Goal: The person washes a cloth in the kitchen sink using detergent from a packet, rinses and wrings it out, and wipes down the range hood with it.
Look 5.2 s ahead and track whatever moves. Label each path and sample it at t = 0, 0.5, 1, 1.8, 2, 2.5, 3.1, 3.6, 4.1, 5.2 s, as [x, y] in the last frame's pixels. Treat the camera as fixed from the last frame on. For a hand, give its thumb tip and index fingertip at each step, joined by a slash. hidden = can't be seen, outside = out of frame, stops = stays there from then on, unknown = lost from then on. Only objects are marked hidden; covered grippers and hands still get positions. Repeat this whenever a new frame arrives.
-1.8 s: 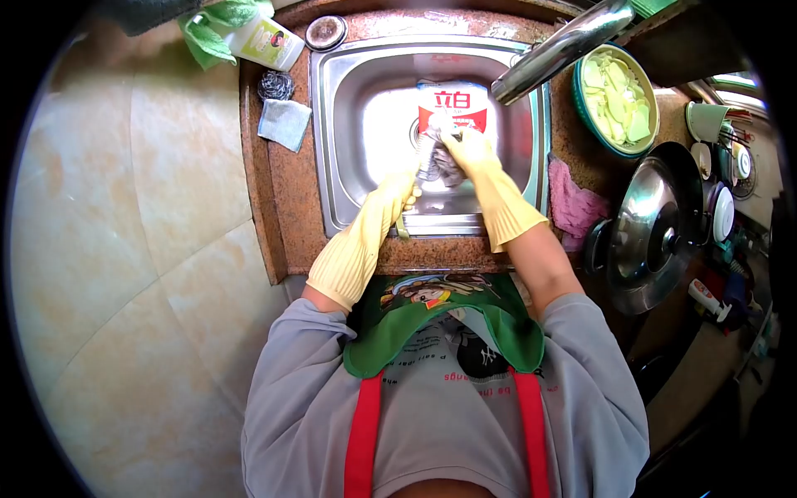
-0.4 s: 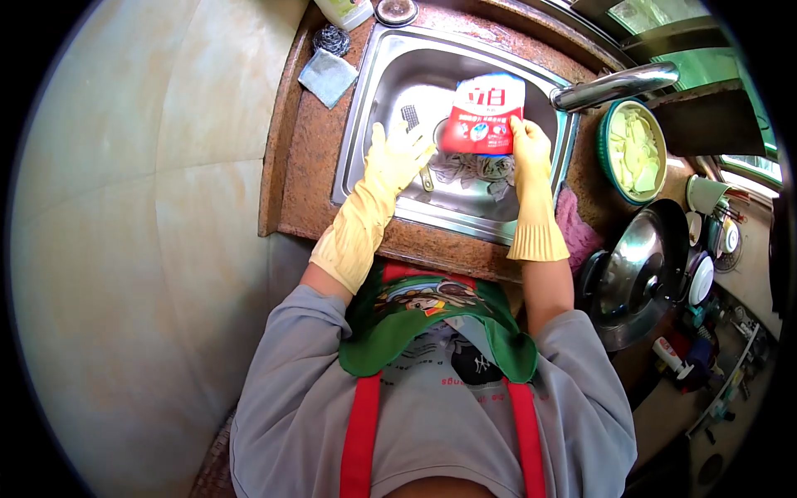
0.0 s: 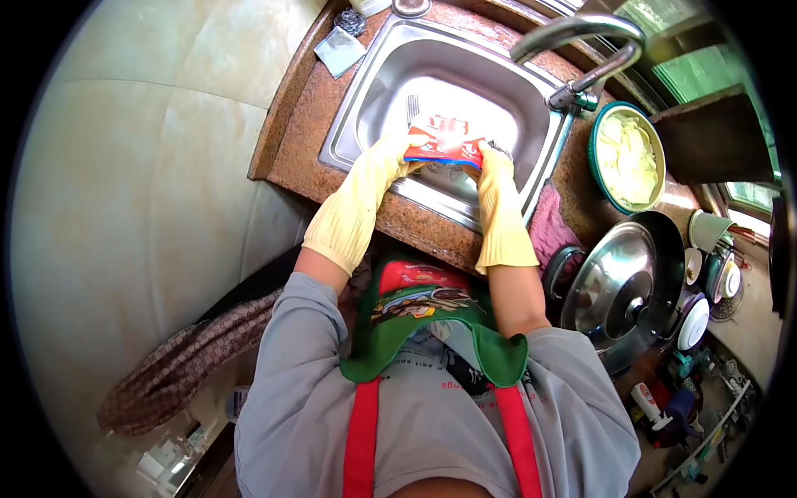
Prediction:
red and white detergent packet: [445, 139] [462, 160] [472, 152] [446, 156] [434, 154] [350, 257] [367, 314] [349, 299] [349, 297] hidden
left hand: [424, 130]/[427, 134] [467, 149]/[463, 149] [465, 147]/[454, 139] [407, 142]/[410, 144] [372, 161]/[376, 155] [322, 303]/[332, 289] [369, 332]/[372, 329] [367, 322]/[370, 317] [369, 319]/[372, 314] [400, 219]/[404, 191]
right hand: [481, 138]/[474, 141] [465, 162]/[459, 164] [463, 170]/[455, 173] [460, 167]/[455, 163] [448, 174]/[447, 163] [379, 277]/[372, 269] [367, 321]/[368, 316] [350, 304]/[355, 298] [360, 306]/[372, 308] [478, 209]/[462, 199]

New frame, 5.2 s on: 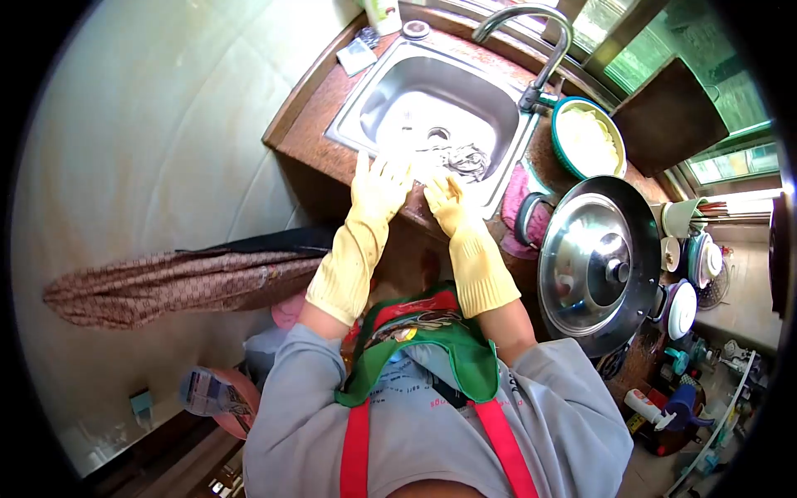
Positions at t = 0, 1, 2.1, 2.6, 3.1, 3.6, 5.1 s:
grey cloth: [466, 161] [464, 117] [508, 111] [467, 127] [445, 119] [434, 138] [437, 119]
left hand: [387, 183]/[394, 158] [460, 125]/[471, 110] [510, 105]/[509, 93] [464, 95]/[469, 99] [434, 109]/[446, 120] [440, 121]/[453, 124] [447, 93]/[451, 101]
right hand: [455, 175]/[442, 172] [497, 176]/[487, 178] [496, 167]/[487, 170] [496, 122]/[486, 139] [429, 101]/[432, 107] [446, 104]/[445, 109] [442, 108]/[434, 107]

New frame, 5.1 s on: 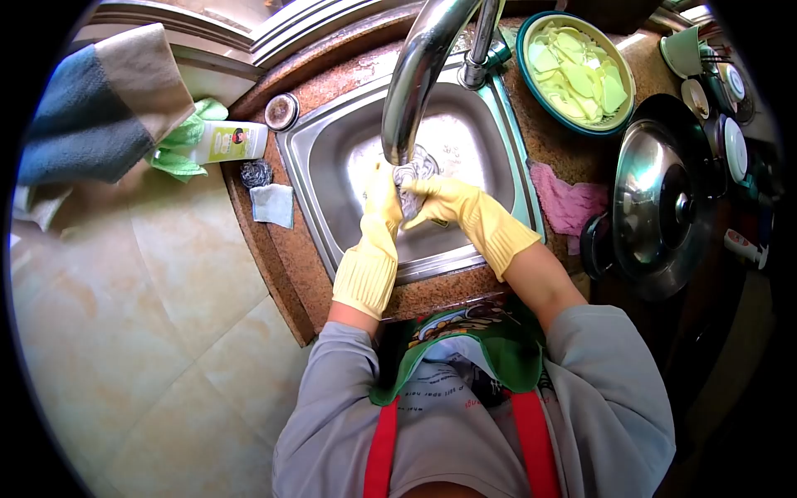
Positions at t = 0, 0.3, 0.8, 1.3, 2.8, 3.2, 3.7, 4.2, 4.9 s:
grey cloth: [408, 187] [413, 194] [417, 184] [425, 171] [439, 182] [436, 178] [441, 161] hidden hidden
left hand: [388, 150]/[398, 150] [435, 179]/[435, 160] [420, 165]/[411, 170] [416, 152]/[412, 151] [411, 144]/[422, 144] [406, 140]/[421, 138] [413, 111]/[427, 109] [406, 144]/[418, 137] [416, 164]/[421, 160]
right hand: [406, 181]/[393, 180] [406, 216]/[401, 211] [408, 200]/[419, 197] [431, 176]/[438, 161] [480, 25]/[487, 26] [483, 19]/[486, 15] [502, 24]/[506, 31] [398, 141]/[390, 140] [393, 157]/[405, 146]

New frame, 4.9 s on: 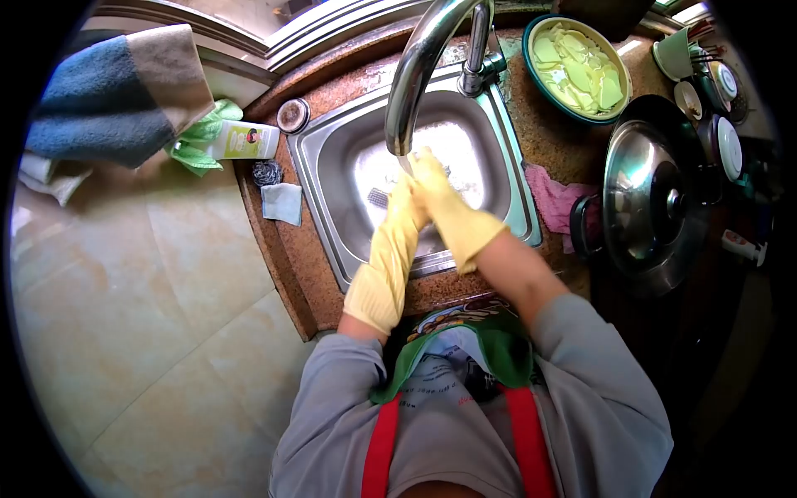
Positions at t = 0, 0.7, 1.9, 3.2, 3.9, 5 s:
grey cloth: hidden [404, 179] [414, 190] [371, 220] [408, 211] [390, 205]
left hand: [418, 166]/[423, 164] [388, 180]/[403, 187] [392, 198]/[392, 195] [301, 210]/[306, 223] [388, 201]/[368, 164] [355, 188]/[358, 184]
right hand: [397, 159]/[408, 150] [408, 183]/[409, 182] [405, 164]/[416, 165] [419, 183]/[421, 179] [382, 193]/[388, 179] [399, 162]/[398, 158]

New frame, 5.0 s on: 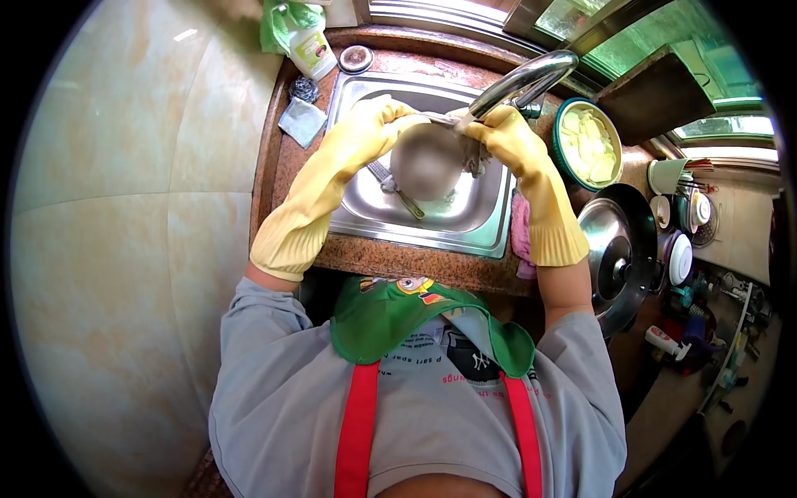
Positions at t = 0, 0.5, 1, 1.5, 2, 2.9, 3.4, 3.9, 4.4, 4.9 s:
grey cloth: [433, 152] [434, 156] [425, 166] [415, 174] [421, 188] [408, 154] [404, 176] [434, 167] [428, 166] [429, 155]
left hand: [419, 124]/[416, 125] [429, 113]/[431, 110] [411, 173]/[411, 173] [402, 152]/[421, 158] [413, 156]/[428, 165] [387, 144]/[387, 154] [415, 156]/[428, 160] [425, 156]/[421, 154] [430, 142]/[430, 140] [396, 133]/[396, 135]
right hand: [462, 125]/[458, 124] [470, 108]/[461, 113] [446, 163]/[446, 159] [432, 162]/[424, 159] [426, 152]/[424, 163] [438, 156]/[430, 151] [401, 169]/[410, 164] [442, 166]/[456, 158] [422, 158]/[419, 158] [463, 152]/[455, 143]

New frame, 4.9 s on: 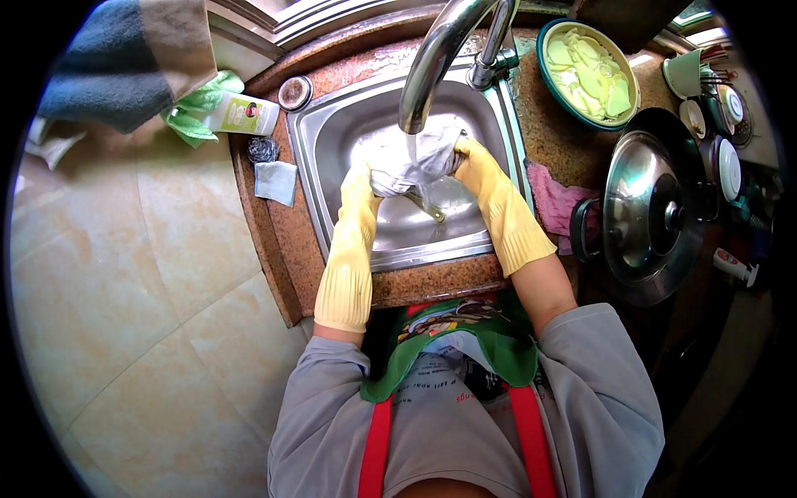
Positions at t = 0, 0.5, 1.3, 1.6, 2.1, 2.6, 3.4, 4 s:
grey cloth: [413, 162] [418, 177] [378, 165] [362, 167] [407, 169] [398, 173] [420, 171] [406, 190]
left hand: [365, 157]/[370, 155] [419, 167]/[406, 171] [334, 150]/[338, 134] [326, 156]/[345, 149] [394, 153]/[417, 149] [389, 154]/[409, 148] [392, 162]/[418, 152] [379, 169]/[408, 161]
right hand: [449, 142]/[436, 135] [418, 157]/[415, 152] [420, 169]/[419, 161] [426, 159]/[428, 153] [405, 181]/[404, 160] [397, 156]/[409, 158] [438, 124]/[426, 133] [368, 208]/[373, 197]

